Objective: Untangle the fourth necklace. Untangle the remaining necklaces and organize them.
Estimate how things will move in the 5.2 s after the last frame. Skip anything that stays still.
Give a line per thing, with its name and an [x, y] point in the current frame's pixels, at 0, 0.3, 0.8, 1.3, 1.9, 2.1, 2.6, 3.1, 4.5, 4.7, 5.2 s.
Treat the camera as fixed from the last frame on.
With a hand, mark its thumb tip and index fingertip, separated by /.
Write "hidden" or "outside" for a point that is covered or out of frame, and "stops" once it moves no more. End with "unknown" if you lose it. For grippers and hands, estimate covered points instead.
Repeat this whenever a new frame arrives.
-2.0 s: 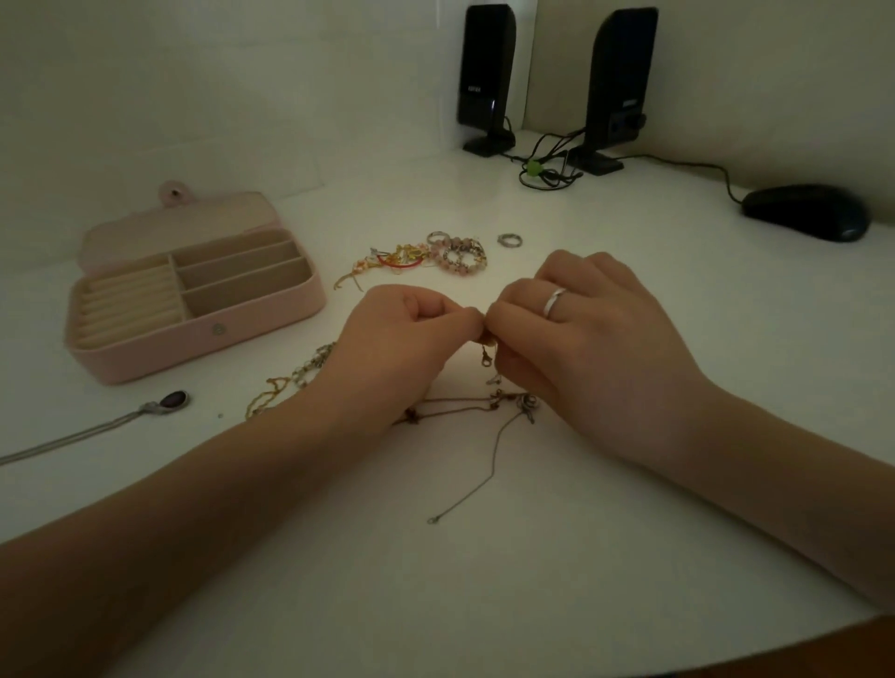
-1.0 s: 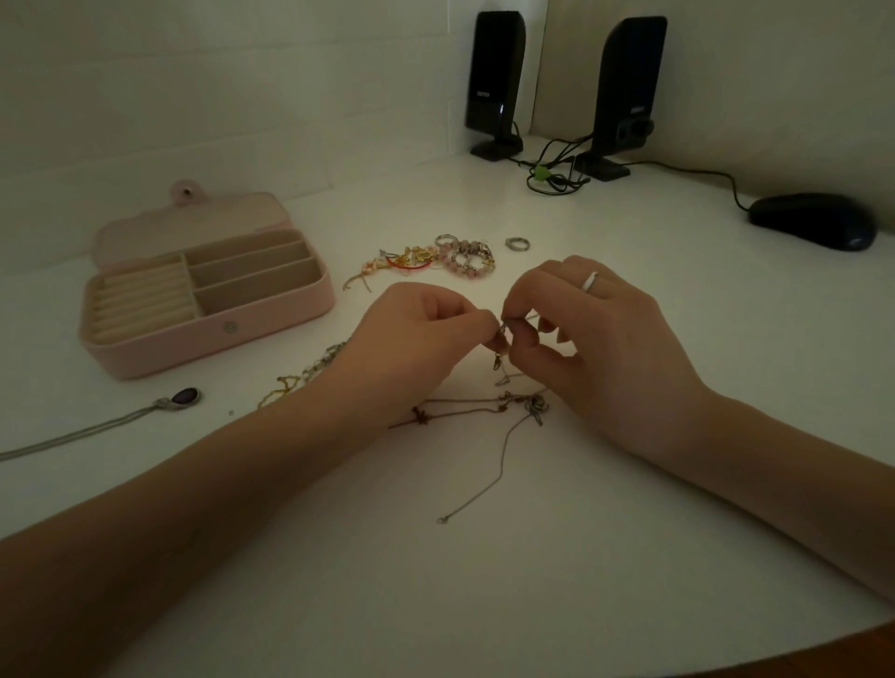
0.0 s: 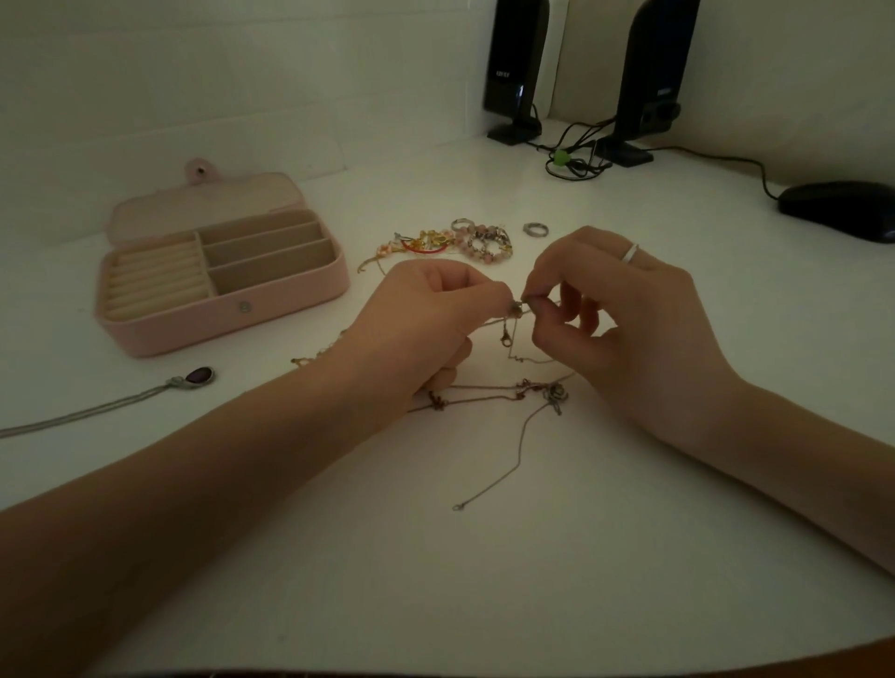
thin silver necklace with round pendant: [552, 394] [554, 395] [553, 394] [553, 394] [553, 392] [551, 392] [550, 392] [551, 392] [798, 404] [867, 421] outside
silver chain necklace with small pendant: [509, 319] [509, 315] [511, 313] [524, 305] [513, 312] [516, 310] [518, 308] [530, 299] [601, 364] stops
left hand: [506, 303]/[507, 314] [501, 297]/[494, 313] [499, 296]/[495, 302] [524, 281]/[506, 288] [493, 255]/[460, 275] [478, 259]/[458, 278] [497, 275]/[517, 303] [465, 212]/[509, 229] [598, 317]/[575, 288] [772, 402]/[758, 346] [845, 410]/[841, 401]
right hand: [540, 300]/[532, 302] [548, 293]/[541, 295] [546, 294]/[536, 296] [549, 286]/[541, 289] [561, 292]/[551, 296] [570, 262]/[562, 266] [598, 222]/[591, 223] [584, 250]/[563, 260] [887, 35]/[848, 34] outside outside

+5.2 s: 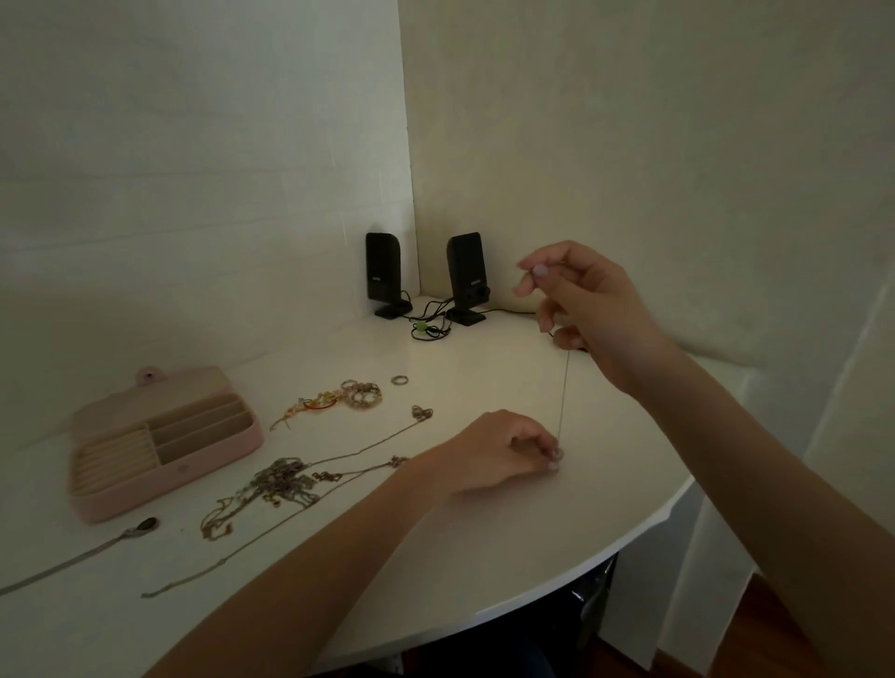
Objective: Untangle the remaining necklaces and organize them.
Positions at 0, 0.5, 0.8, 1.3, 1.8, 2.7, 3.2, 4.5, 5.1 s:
thin silver necklace with round pendant: [559, 445] [565, 388] [560, 404] [516, 461] [476, 446] [401, 421] [496, 414] [514, 431] [514, 431]
copper necklace with charm: [301, 510] [301, 510] [301, 510] [301, 510] [301, 510] [301, 510] [301, 510] [369, 473] [389, 456]
left hand: [555, 461]/[557, 456] [447, 376]/[454, 396] [404, 350]/[411, 366] [428, 314]/[434, 317] [452, 283]/[451, 278] [366, 448]/[378, 463] [449, 424]/[444, 423] [306, 479]/[306, 459] [423, 395]/[444, 398]
right hand: [535, 268]/[522, 268] [621, 328]/[608, 329] [631, 338]/[618, 335] [568, 331]/[561, 321] [447, 324]/[446, 319] [475, 342]/[475, 331] [554, 382]/[551, 377] [437, 385]/[431, 390] [431, 315]/[422, 317]

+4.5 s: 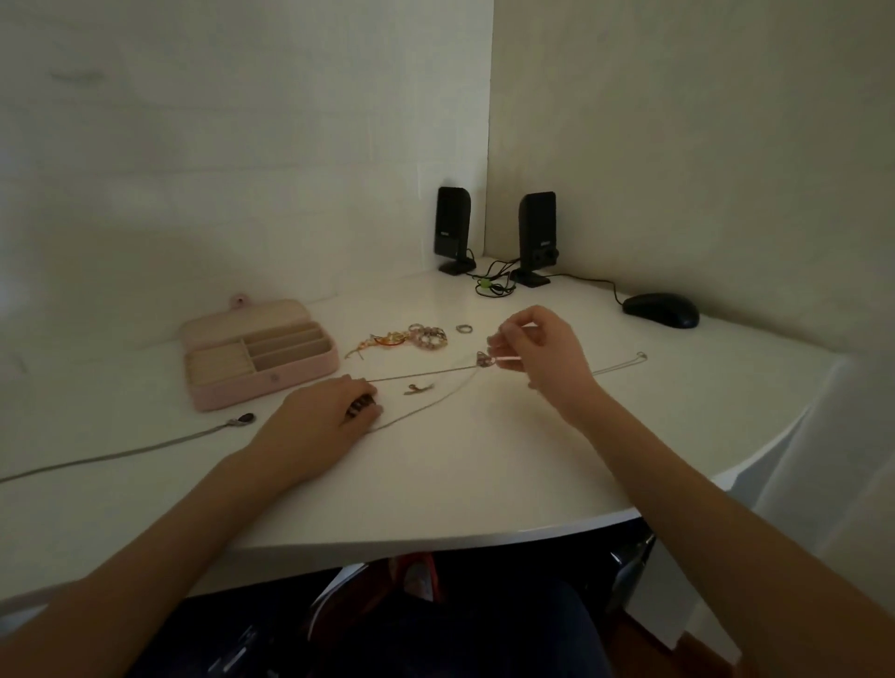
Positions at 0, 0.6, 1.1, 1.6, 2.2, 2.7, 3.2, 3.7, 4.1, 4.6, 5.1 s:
copper necklace with charm: [441, 398] [472, 372] [600, 383] [583, 387] stops
silver chain necklace with small pendant: [413, 375] [413, 375] [413, 375] [413, 375] [448, 346] [460, 307] [515, 299] [548, 341] stops
tangled bunch of necklaces: [357, 405] [357, 405] [357, 405] [357, 405] [357, 405] [357, 405] [357, 405] [357, 405] [357, 405] [347, 376] [328, 358]
left hand: [380, 399]/[378, 384] [501, 328]/[519, 336] [538, 394]/[547, 391] [458, 365]/[453, 347] [432, 368]/[429, 378] [471, 328]/[480, 330] [457, 334]/[460, 345] [482, 341]/[486, 344] [427, 343]/[443, 331] [358, 376]/[362, 377] [377, 360]/[378, 347]
right hand: [508, 328]/[501, 333] [518, 251]/[507, 254] [658, 346]/[656, 349] [597, 315]/[582, 305] [490, 320]/[485, 322] [490, 291]/[485, 283] [601, 269]/[606, 256] [619, 313]/[612, 311] [598, 294]/[583, 285] [360, 391]/[359, 380] [375, 334]/[370, 339]

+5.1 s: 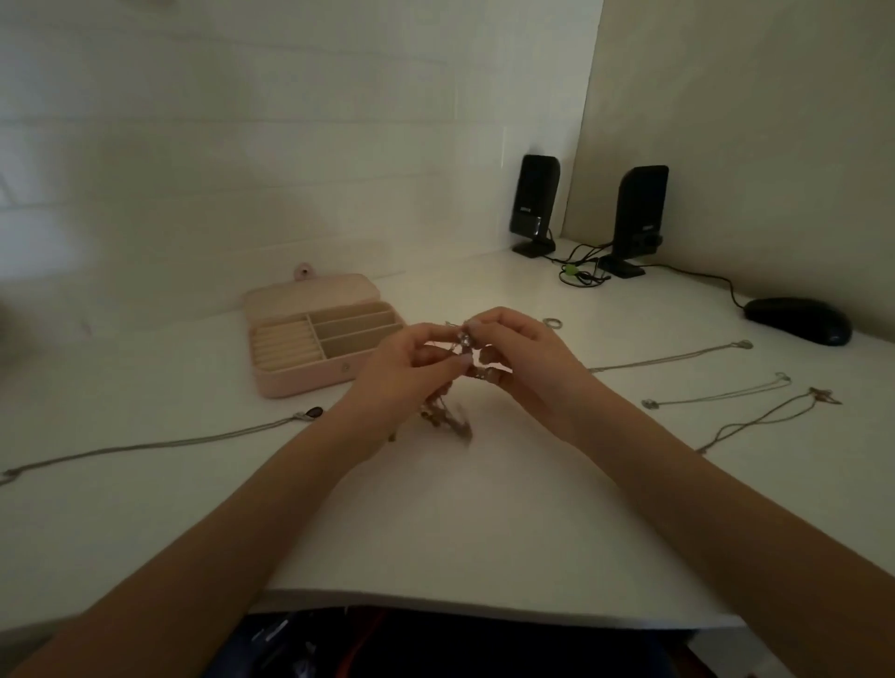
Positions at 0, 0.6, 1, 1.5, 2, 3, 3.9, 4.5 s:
tangled bunch of necklaces: [454, 377] [494, 337] [510, 343] [484, 368] [494, 370] [567, 368] [569, 270] [575, 216]
left hand: [468, 359]/[469, 344] [448, 377]/[427, 398] [446, 389]/[415, 409] [473, 338]/[484, 342] [499, 374]/[508, 340] [495, 381]/[482, 386] [528, 332]/[529, 320] [543, 356]/[518, 325]
right hand: [466, 328]/[462, 335] [561, 283]/[548, 289] [583, 264]/[568, 269] [488, 309]/[481, 322] [482, 308]/[478, 317] [649, 227]/[628, 235] [662, 84]/[649, 102] outside

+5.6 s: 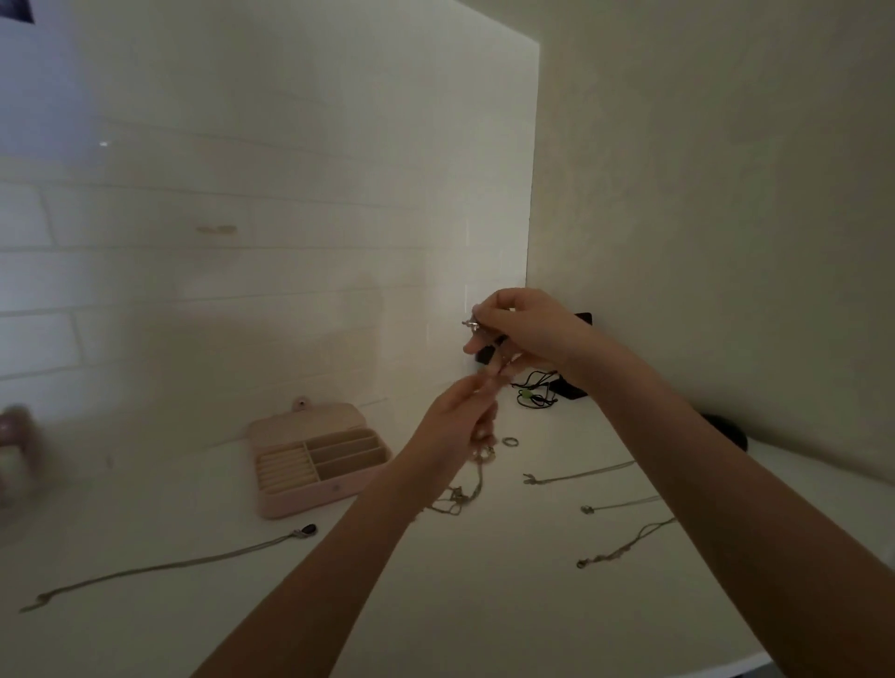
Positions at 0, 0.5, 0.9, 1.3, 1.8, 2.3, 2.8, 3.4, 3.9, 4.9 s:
tangled bunch of necklaces: [482, 412] [464, 420] [439, 447] [457, 482] [454, 482] [456, 502] [434, 501] [433, 489] [459, 482] [457, 481]
left hand: [494, 384]/[512, 389] [412, 458]/[424, 468] [347, 437]/[365, 440] [363, 457]/[373, 462] [357, 459]/[371, 467] [352, 464]/[366, 476] [325, 453]/[338, 467] [344, 463]/[350, 476] [383, 489]/[368, 533] [364, 477]/[368, 494]
right hand: [472, 309]/[471, 328] [515, 355]/[509, 368] [513, 414]/[502, 418] [520, 436]/[512, 443] [531, 437]/[521, 446] [522, 443]/[519, 455] [493, 459]/[478, 456] [513, 453]/[510, 458] [541, 449]/[533, 449] [542, 444]/[535, 446]

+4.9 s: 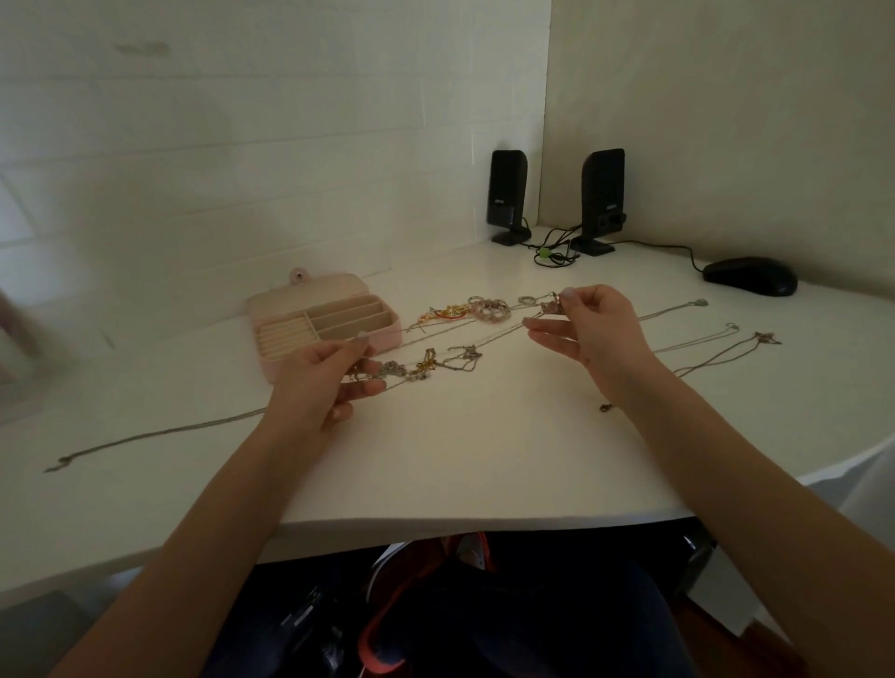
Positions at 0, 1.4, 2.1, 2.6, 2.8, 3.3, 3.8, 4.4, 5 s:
tangled bunch of necklaces: [468, 335] [473, 346] [490, 354] [477, 336] [477, 336] [476, 331] [475, 338] [485, 341] [479, 278]
left hand: [366, 335]/[372, 352] [349, 362]/[389, 338] [370, 413]/[430, 381] [349, 361]/[353, 331] [375, 343]/[361, 328] [347, 332]/[357, 335] [354, 328]/[364, 337] [480, 303]/[468, 293] [407, 331]/[412, 331]
right hand: [564, 292]/[556, 295] [553, 294]/[543, 299] [566, 290]/[555, 292] [571, 285]/[559, 291] [571, 283]/[559, 289] [572, 276]/[563, 280] [565, 277]/[550, 282] [478, 237]/[471, 250] [584, 181]/[571, 193]

